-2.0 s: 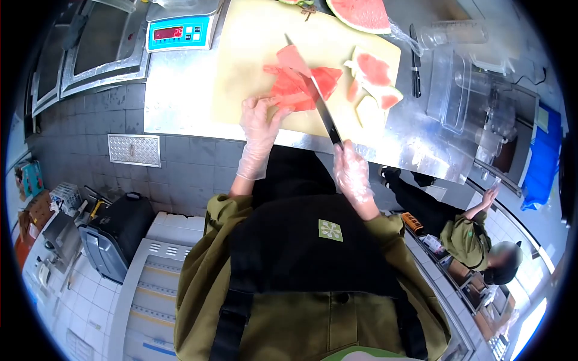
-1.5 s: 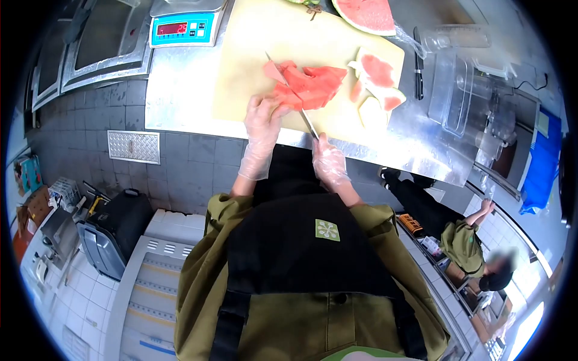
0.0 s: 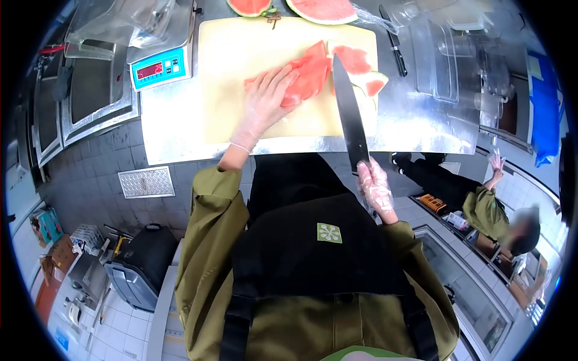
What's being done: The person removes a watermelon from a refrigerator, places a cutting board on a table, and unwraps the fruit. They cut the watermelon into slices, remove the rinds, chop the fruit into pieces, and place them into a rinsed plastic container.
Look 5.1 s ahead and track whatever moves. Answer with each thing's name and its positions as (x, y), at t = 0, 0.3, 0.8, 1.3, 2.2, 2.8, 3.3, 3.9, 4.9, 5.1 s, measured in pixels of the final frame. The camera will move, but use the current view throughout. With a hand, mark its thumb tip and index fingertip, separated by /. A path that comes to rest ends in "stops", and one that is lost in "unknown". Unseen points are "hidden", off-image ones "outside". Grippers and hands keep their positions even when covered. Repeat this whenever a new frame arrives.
large chef's knife with black handle: (351, 125) (341, 116) (343, 107) (334, 94) (292, 92) (316, 112) (368, 134) (448, 184) (456, 181) (449, 179)
peeled red watermelon flesh slices: (298, 79) (301, 71) (299, 73) (303, 70) stops
shallow clear rectangular plastic container: (436, 61) (436, 61) (436, 61) (436, 61) (436, 61) (436, 61) (436, 61) (443, 75) (477, 120) (457, 145)
left hand: (295, 99)/(292, 73) (305, 91)/(298, 62) (288, 100)/(274, 78) (300, 86)/(297, 58) (295, 85)/(291, 57) (300, 95)/(293, 60) (319, 92)/(319, 58) (432, 69)/(428, 70) (467, 108)/(470, 110) (439, 137)/(428, 139)
right hand: (359, 165)/(357, 167) (355, 154)/(356, 152) (336, 148)/(334, 140) (317, 127)/(310, 130) (278, 123)/(284, 122) (300, 150)/(300, 155) (352, 163)/(343, 164) (439, 197)/(434, 194) (449, 193)/(443, 190) (442, 194)/(437, 187)

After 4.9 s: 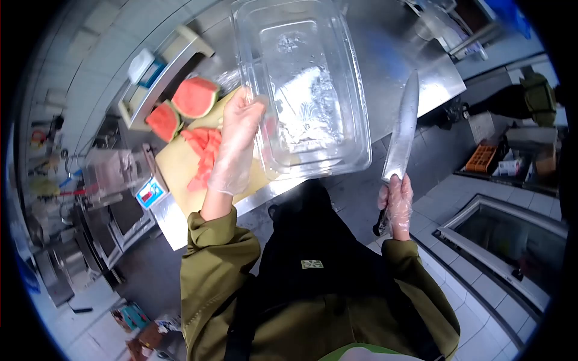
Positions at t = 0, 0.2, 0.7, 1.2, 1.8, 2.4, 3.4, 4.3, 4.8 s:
large chef's knife with black handle: (399, 153) (364, 165) (191, 263) (135, 262) (148, 295) (125, 269) (123, 266) (124, 281) (126, 285)
shallow clear rectangular plastic container: (303, 88) (204, 187) (135, 326) (87, 241) (100, 192) (105, 163) (117, 184) (112, 192) (109, 195)
chrome faucet handle: hidden hidden (92, 164) (92, 164) (92, 164) (94, 153) (98, 153) stops
left hand: (265, 100)/(262, 101) (182, 190)/(182, 195) (132, 327)/(136, 326) (88, 236)/(87, 234) (108, 187)/(108, 183) (103, 154)/(105, 148) (119, 172)/(119, 171) (112, 191)/(116, 194) (110, 191)/(111, 189)
right hand: (395, 175)/(389, 175) (364, 187)/(359, 182) (203, 277)/(206, 274) (143, 268)/(147, 266) (146, 296)/(154, 294) (125, 274)/(130, 274) (123, 272)/(128, 271) (125, 286)/(129, 283) (127, 290)/(130, 286)

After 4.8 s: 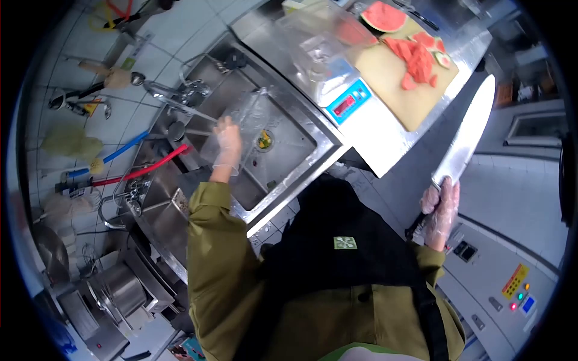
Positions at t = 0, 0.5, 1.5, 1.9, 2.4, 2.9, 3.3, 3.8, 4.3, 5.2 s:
large chef's knife with black handle: (458, 157) (465, 166) (452, 163) (451, 163) (458, 164) (457, 166) (451, 160) (462, 174) (465, 172) (522, 129)
shallow clear rectangular plastic container: (241, 128) (219, 142) (217, 158) (225, 155) (308, 170) (368, 138) (375, 133) (375, 133) (376, 130) (472, 60)
left hand: (233, 130)/(232, 129) (229, 133)/(227, 119) (202, 160)/(200, 153) (181, 154)/(182, 143) (274, 146)/(271, 144) (348, 117)/(343, 116) (226, 82)/(230, 82) (212, 60)/(216, 62) (317, 136)/(312, 140) (486, 97)/(482, 92)
right hand: (450, 177)/(443, 175) (458, 183)/(450, 182) (449, 178)/(442, 176) (448, 177)/(441, 176) (453, 181)/(445, 182) (452, 183)/(445, 184) (445, 179)/(442, 178) (452, 188)/(448, 190) (461, 180)/(461, 178) (521, 136)/(519, 134)

